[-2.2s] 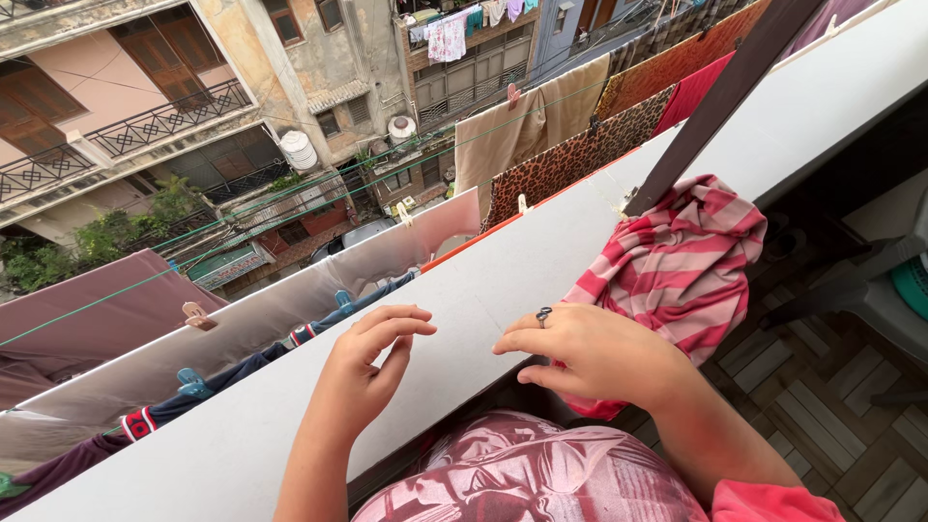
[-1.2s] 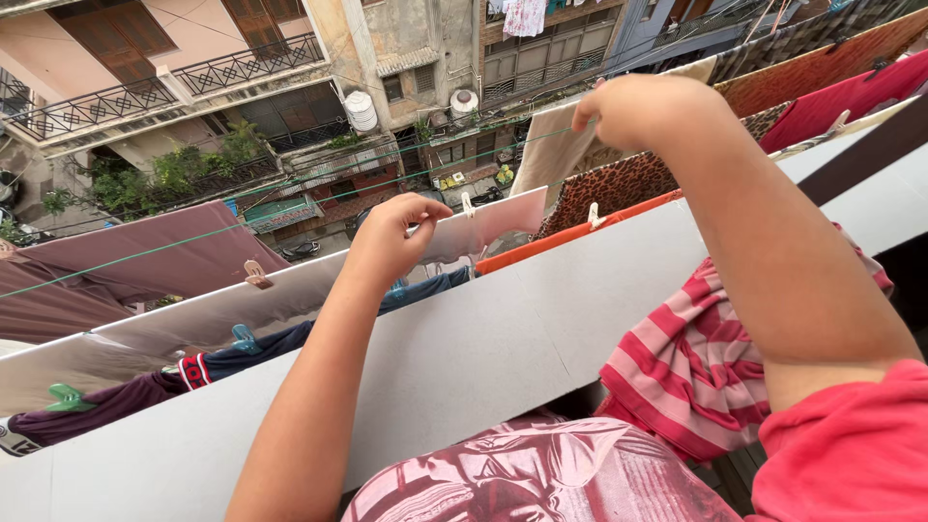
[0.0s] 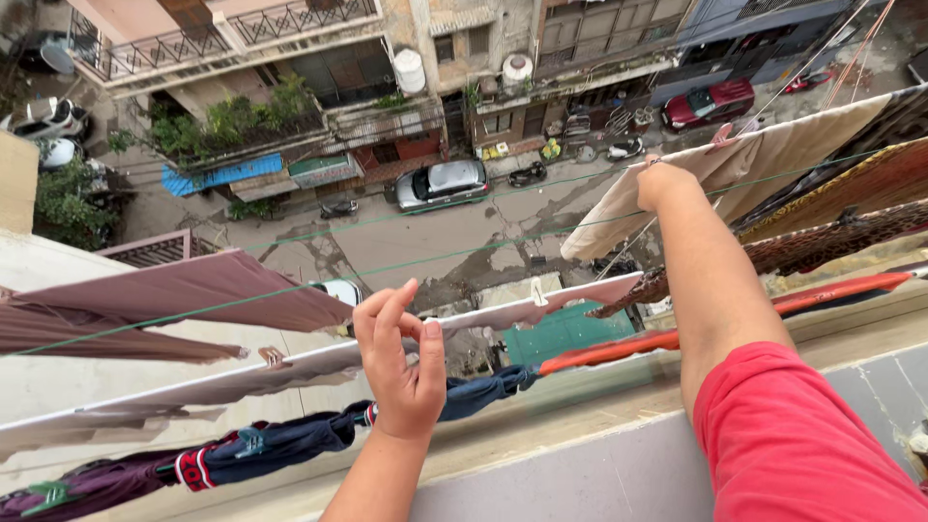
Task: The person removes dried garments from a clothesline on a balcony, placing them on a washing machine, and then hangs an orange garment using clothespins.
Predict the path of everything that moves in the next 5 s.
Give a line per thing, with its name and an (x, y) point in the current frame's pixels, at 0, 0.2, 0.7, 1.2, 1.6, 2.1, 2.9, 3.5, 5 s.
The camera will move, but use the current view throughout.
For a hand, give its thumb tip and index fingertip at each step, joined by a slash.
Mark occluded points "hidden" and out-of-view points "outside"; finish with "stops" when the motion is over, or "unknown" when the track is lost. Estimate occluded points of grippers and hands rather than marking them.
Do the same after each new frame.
beige trousers: (740, 167) (722, 194) (423, 260) (421, 239) (421, 239) (421, 239) (421, 239) (397, 245) (225, 465)
pink clothespin: (722, 135) (722, 135) (722, 135) (722, 135) (722, 135) (722, 135) (394, 203) (455, 234) hidden
left hand: (430, 326)/(412, 287) (430, 321)/(410, 283) (347, 309)/(321, 276) (325, 306)/(318, 275) (307, 305)/(313, 287) (215, 385)/(235, 375) (177, 355)/(208, 341) (195, 356)/(217, 344) (10, 496)/(66, 452)
right hand: (655, 195)/(649, 190) (645, 198)/(642, 192) (383, 234)/(371, 196) (422, 257)/(412, 232) (418, 337)/(409, 310) (356, 285)/(345, 258) (338, 229)/(335, 213) (372, 234)/(380, 236) outside

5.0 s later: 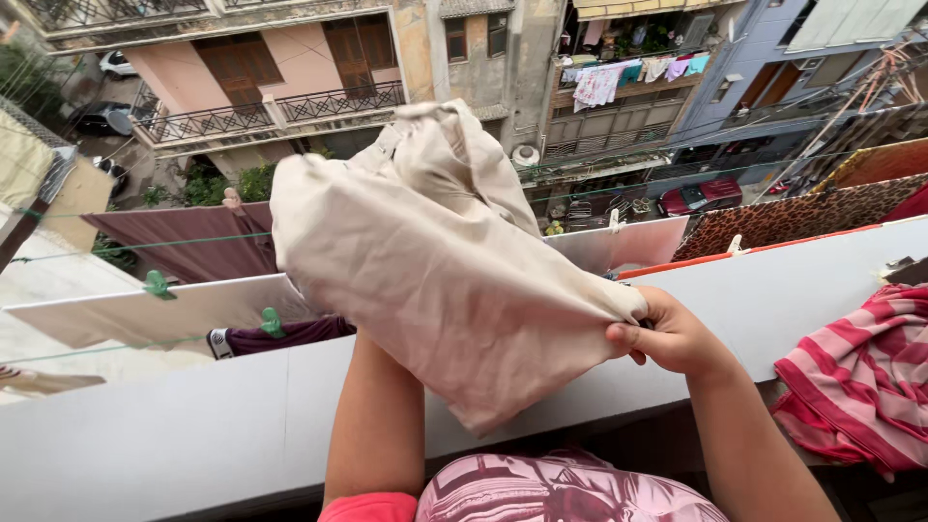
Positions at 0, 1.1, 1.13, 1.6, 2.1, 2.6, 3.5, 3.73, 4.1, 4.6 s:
beige trousers: (442, 268) outside outside outside hidden outside outside stops
right hand: (605, 331)/(600, 334) outside outside outside unknown

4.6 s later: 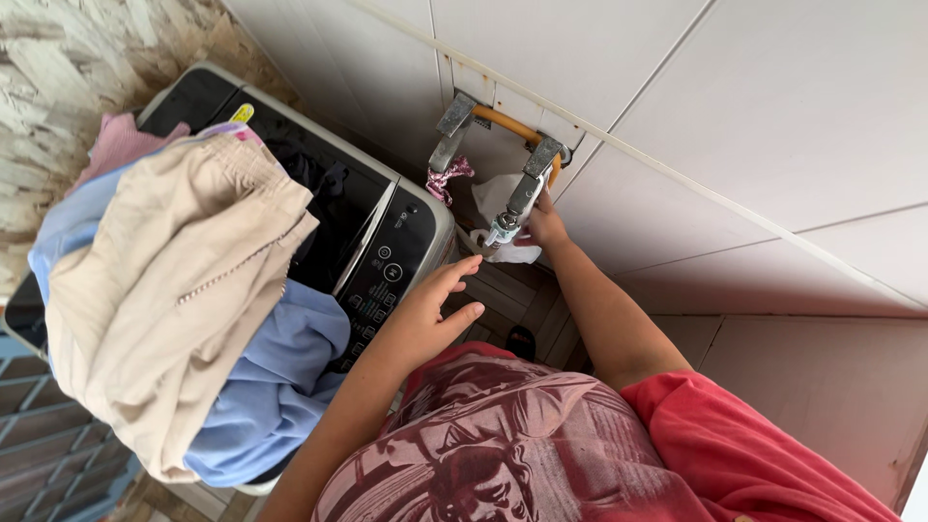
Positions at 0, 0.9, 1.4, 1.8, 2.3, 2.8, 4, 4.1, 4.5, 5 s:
white plastic bag: (505, 218) (524, 217) stops
left hand: (480, 309)/(478, 255) (597, 408)/(626, 394) outside outside outside outside outside outside outside outside
right hand: (523, 209)/(528, 194) (616, 389)/(616, 381) outside outside outside outside outside outside outside outside

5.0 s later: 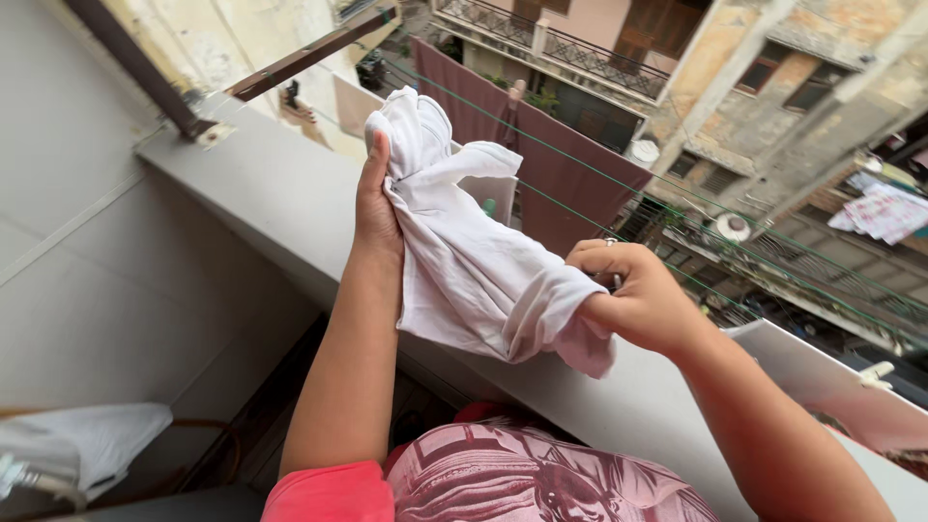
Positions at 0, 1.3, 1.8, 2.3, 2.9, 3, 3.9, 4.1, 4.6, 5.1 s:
white undershirt: (471, 261) outside outside stops
brown clothespin: (612, 281) outside (32, 466) (34, 414) hidden hidden hidden hidden hidden hidden
white undershirt: (355, 109) (355, 109) (355, 109) (355, 109) (355, 109) (355, 109) (355, 109) (355, 109) (416, 151) (498, 185)
white plastic bag: (87, 447) (87, 447) (87, 447) (88, 452) (104, 448) (103, 439) (70, 437) stops
left hand: (379, 141)/(410, 124) outside outside outside outside outside (184, 476)/(201, 444) (228, 436)/(243, 408) (339, 343)/(350, 320) (386, 231)/(397, 220)
right hand: (575, 298)/(569, 298) outside (22, 478)/(23, 465) (33, 422)/(21, 410) (71, 419)/(75, 409) (72, 404)/(73, 398) (219, 323)/(224, 316) (333, 235)/(338, 230) (503, 190)/(504, 191) (595, 231)/(606, 232)

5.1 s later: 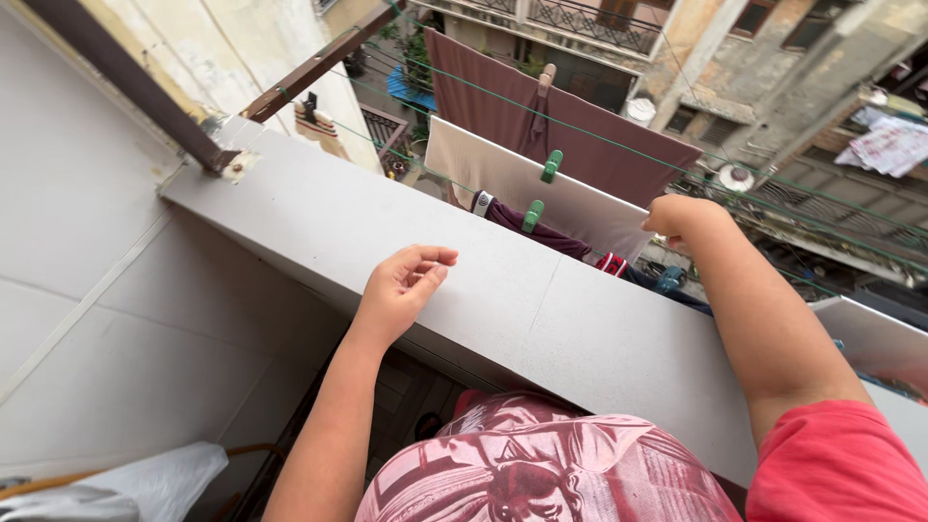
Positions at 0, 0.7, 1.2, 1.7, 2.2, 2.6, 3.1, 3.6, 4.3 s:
white undershirt: (536, 188) (527, 190) (527, 188) (539, 128) (537, 208) (407, 263) outside outside outside
green clothespin: (552, 165) (558, 135) (557, 114) (537, 49) (489, 192) (486, 321) outside outside hidden
left hand: (445, 271)/(455, 257) (463, 162)/(442, 136) (479, 150)/(465, 162) (529, 97)/(546, 120) (524, 120)/(545, 145) (354, 125)/(396, 127) outside unknown
right hand: (647, 228)/(657, 228) (560, 189)/(578, 155) (562, 170)/(572, 163) (542, 148)/(560, 116) (485, 292)/(467, 295) (499, 398)/(474, 371) outside outside outside

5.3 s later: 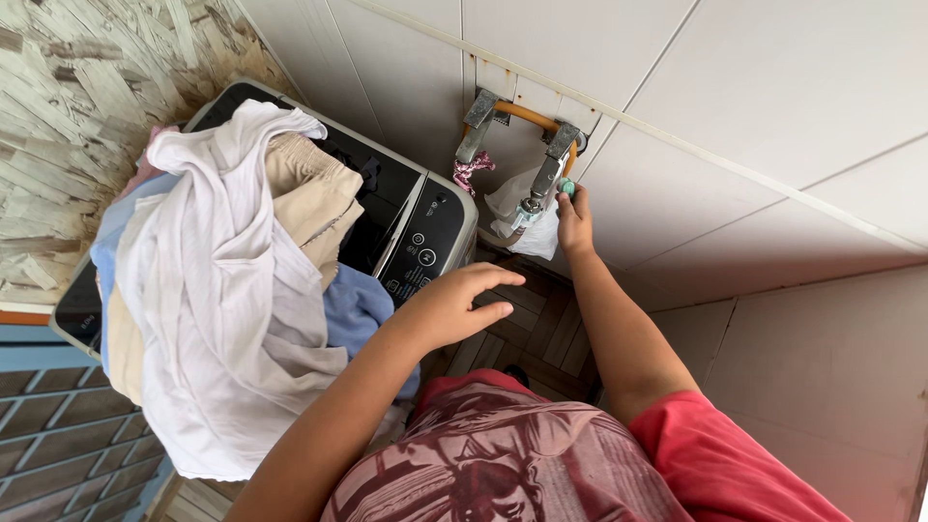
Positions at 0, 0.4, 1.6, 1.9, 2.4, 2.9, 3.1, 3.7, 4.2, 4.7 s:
left hand: (508, 316)/(522, 286) (500, 330)/(507, 300) outside outside outside outside outside outside outside outside
right hand: (562, 194)/(563, 184) (547, 206)/(550, 199) (693, 521)/(695, 506) outside outside outside outside outside outside outside

